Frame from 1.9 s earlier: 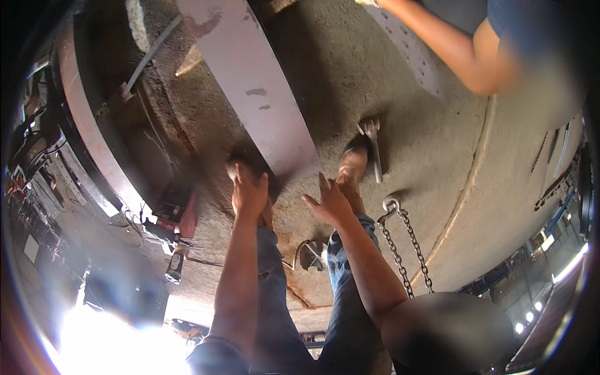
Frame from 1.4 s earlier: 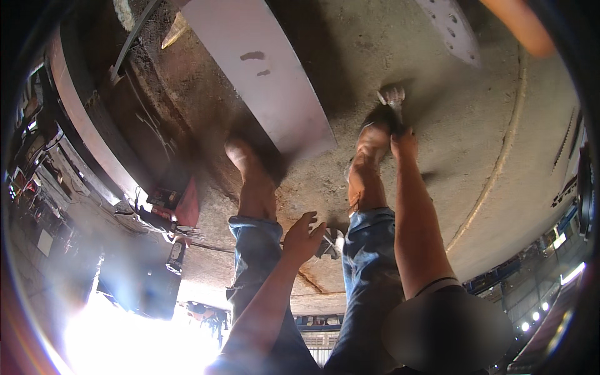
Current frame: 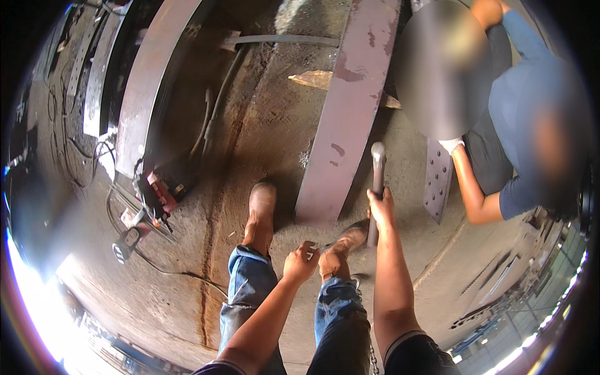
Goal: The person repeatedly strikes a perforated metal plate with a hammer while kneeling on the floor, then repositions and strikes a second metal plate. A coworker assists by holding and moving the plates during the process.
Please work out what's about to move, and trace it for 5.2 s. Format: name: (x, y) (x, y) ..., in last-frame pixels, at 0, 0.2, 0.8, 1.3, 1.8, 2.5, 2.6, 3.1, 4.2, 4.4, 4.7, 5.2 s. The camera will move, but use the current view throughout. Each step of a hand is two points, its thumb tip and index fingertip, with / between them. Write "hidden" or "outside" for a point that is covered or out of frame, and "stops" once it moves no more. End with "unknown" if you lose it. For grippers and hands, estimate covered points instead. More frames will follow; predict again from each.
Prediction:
steel hammer: (377, 183) (373, 153) (375, 185) (355, 20) (337, 5) (340, 9) (347, 13) (363, 59) (398, 203) (378, 224) (356, 237) (361, 231)
left hand: (319, 251)/(313, 246) (316, 248)/(311, 242) (209, 203)/(204, 198) (393, 131)/(377, 129) (364, 67)/(353, 79) (351, 62)/(343, 72) (351, 65)/(343, 74) (354, 88)/(345, 97) (322, 258)/(313, 258) (288, 232)/(283, 232) (304, 200)/(293, 192) (310, 202)/(296, 192)
right hand: (369, 191)/(375, 194) (366, 155)/(371, 163) (368, 201)/(381, 199) (357, 49)/(366, 43) (351, 13)/(353, 12) (355, 17)/(357, 20) (358, 20)/(361, 22) (363, 77)/(375, 82) (392, 211)/(399, 203) (374, 222)/(375, 227) (358, 229)/(353, 237) (358, 222)/(354, 229)

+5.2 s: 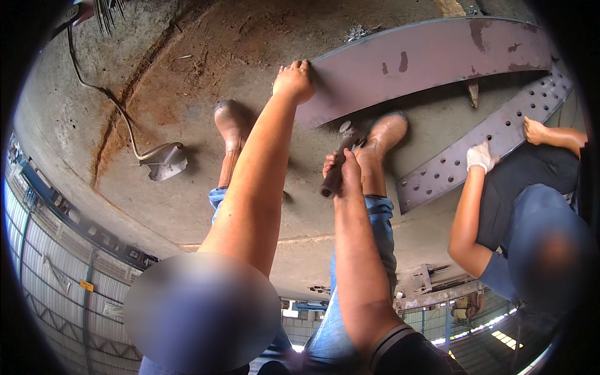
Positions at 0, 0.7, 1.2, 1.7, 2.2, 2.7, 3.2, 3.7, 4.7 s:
steel hammer: (339, 158) (345, 155) (342, 157) (335, 153) (343, 143) (307, 162) (280, 137) (296, 121) (283, 125)
left hand: (312, 81)/(304, 60) (317, 83)/(303, 61) (317, 83)/(301, 62) (310, 82)/(297, 65) (315, 109)/(309, 86) (261, 163)/(260, 158) (244, 160)/(246, 155) (234, 158)/(236, 153) (240, 155)/(243, 151)
right hand: (346, 147)/(334, 150) (351, 142)/(342, 146) (348, 144)/(336, 147) (340, 144)/(329, 151) (335, 160)/(355, 152) (325, 187)/(320, 161) (303, 155)/(302, 131) (302, 147)/(307, 120) (299, 147)/(302, 120)

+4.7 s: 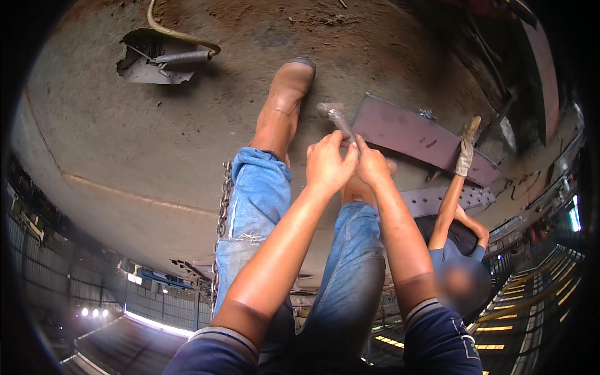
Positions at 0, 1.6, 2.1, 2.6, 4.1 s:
steel hammer: (344, 127) (388, 211) (420, 213) (462, 220) (476, 188)
left hand: (352, 145)/(346, 139) (329, 172)/(314, 159) (474, 189)/(456, 163) unknown
right hand: (353, 154)/(362, 135) (380, 227)/(378, 221) (416, 227)/(409, 221) (462, 229)/(452, 230) (480, 198)/(470, 198)

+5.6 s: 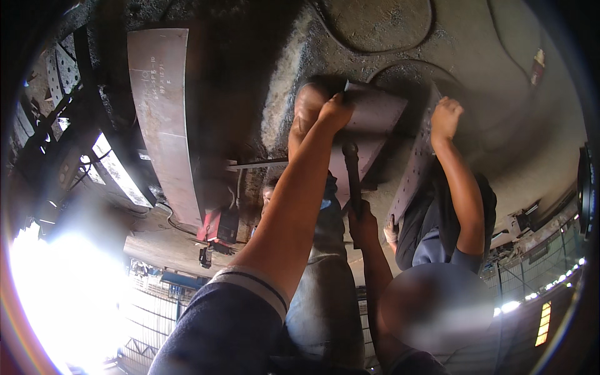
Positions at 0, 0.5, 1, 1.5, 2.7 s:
steel hammer: (354, 187) (345, 209) (326, 257) (314, 265) (306, 259)
plain curved steel plate: (352, 164) (333, 152) stops
left hand: (350, 105)/(342, 93) (223, 199)/(220, 190) (193, 240)/(195, 235) (215, 249)/(213, 244) (253, 281)/(238, 271)
right hand: (350, 209)/(357, 204) (342, 227)/(351, 224) (321, 270)/(324, 268) (309, 273)/(312, 272) (291, 256)/(293, 252)

